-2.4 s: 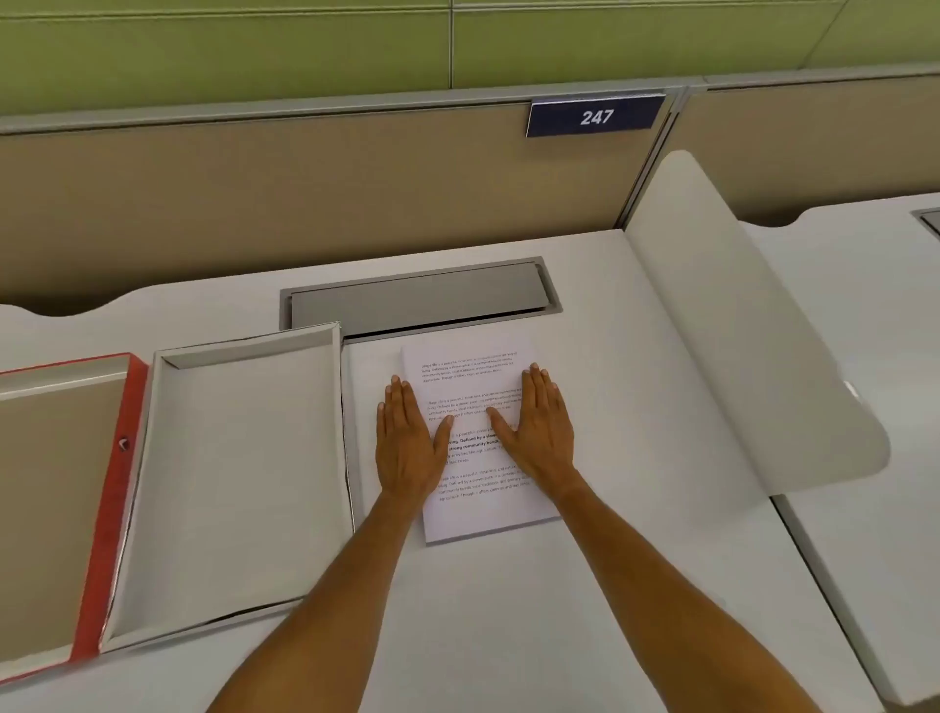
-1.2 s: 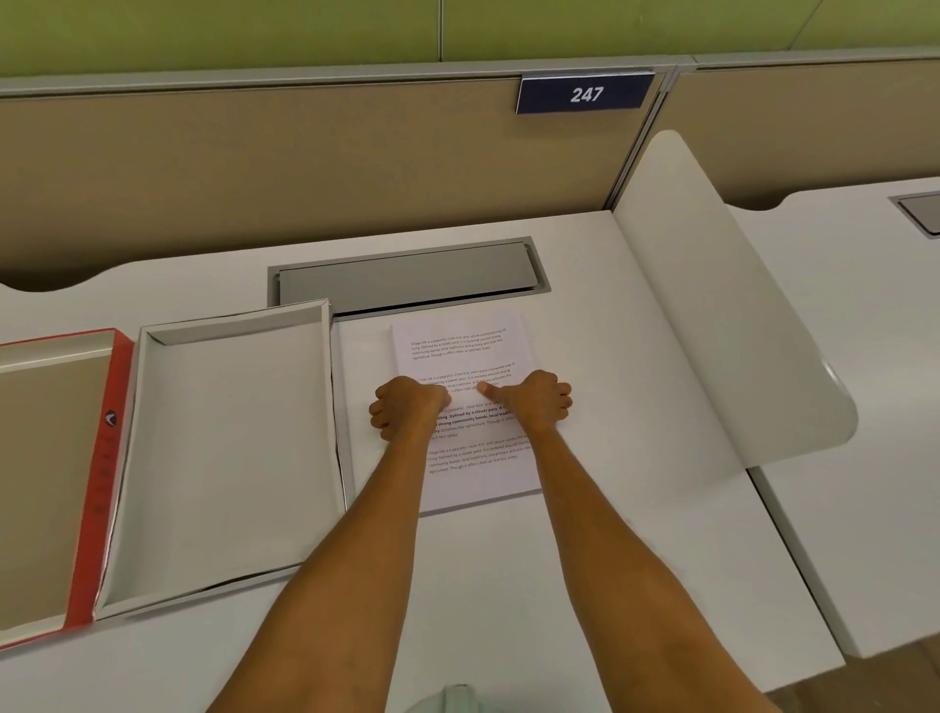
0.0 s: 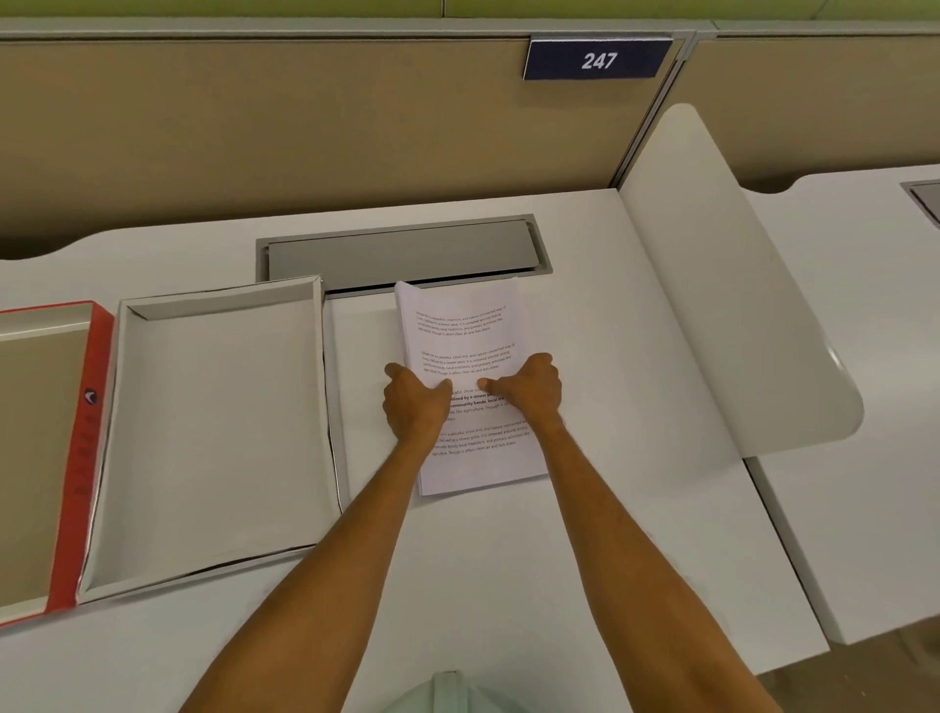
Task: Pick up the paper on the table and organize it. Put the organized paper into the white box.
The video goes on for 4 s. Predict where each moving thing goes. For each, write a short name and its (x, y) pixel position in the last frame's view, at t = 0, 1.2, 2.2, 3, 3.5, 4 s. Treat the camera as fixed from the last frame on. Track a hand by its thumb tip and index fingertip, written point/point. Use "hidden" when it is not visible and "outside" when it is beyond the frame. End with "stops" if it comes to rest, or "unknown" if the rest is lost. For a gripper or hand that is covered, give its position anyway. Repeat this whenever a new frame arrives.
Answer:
stack of printed white paper: (472, 385) (499, 334) (482, 342) (392, 388) (241, 419) (202, 419)
left hand: (452, 381)/(413, 378) (466, 364)/(414, 336) (450, 333)/(422, 332) (358, 369)/(337, 373) (199, 402)/(185, 408) (161, 407)/(157, 413)
right hand: (477, 380)/(526, 368) (521, 357)/(566, 321) (509, 325)/(558, 315) (424, 362)/(471, 350) (274, 388)/(331, 370) (238, 394)/(293, 375)

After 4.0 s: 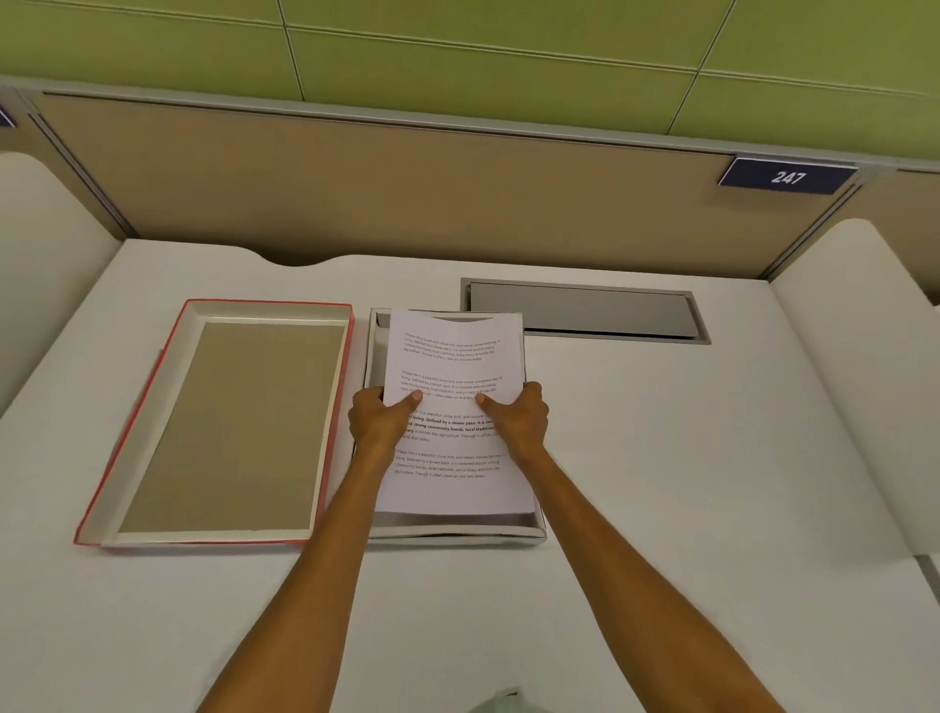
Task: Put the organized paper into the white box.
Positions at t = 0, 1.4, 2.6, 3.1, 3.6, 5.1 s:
left hand: (424, 393)/(410, 398) (415, 398)/(403, 400) (417, 412)/(389, 410) (423, 406)/(390, 402) (455, 459)/(451, 480) (386, 435)/(405, 475)
right hand: (479, 394)/(514, 389) (473, 400)/(499, 390) (477, 411)/(502, 402) (476, 412)/(499, 403) (450, 334)/(461, 309) (432, 357)/(437, 318)

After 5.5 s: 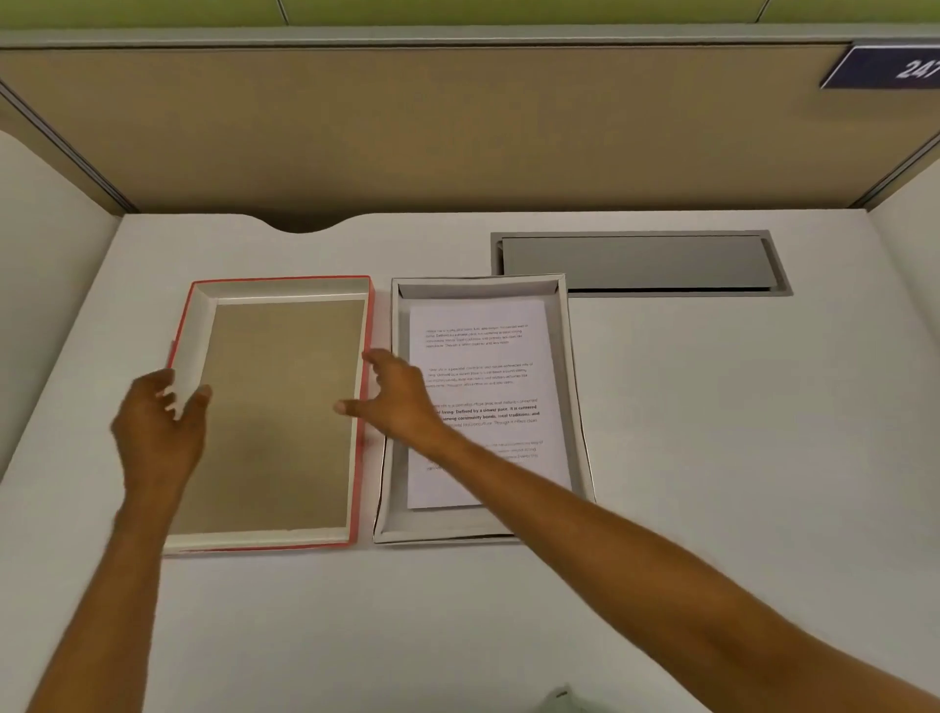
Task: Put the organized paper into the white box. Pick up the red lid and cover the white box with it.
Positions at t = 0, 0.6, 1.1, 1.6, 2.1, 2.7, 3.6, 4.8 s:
red box lid: (264, 409) (265, 409) (245, 386) (297, 367) (349, 360) (483, 409) stops
left hand: (206, 393)/(173, 383) (160, 445)/(141, 452) (156, 364)/(110, 384) (229, 353)/(177, 312) (280, 372)/(314, 396) (386, 378)/(378, 368) (402, 377)/(376, 365) (453, 385)/(425, 347)
right hand: (336, 417)/(369, 363) (359, 454)/(353, 406) (229, 386)/(262, 365) (241, 327)/(259, 318) (384, 319)/(406, 280) (594, 389)/(598, 362) (586, 390)/(593, 368) (523, 382)/(543, 346)

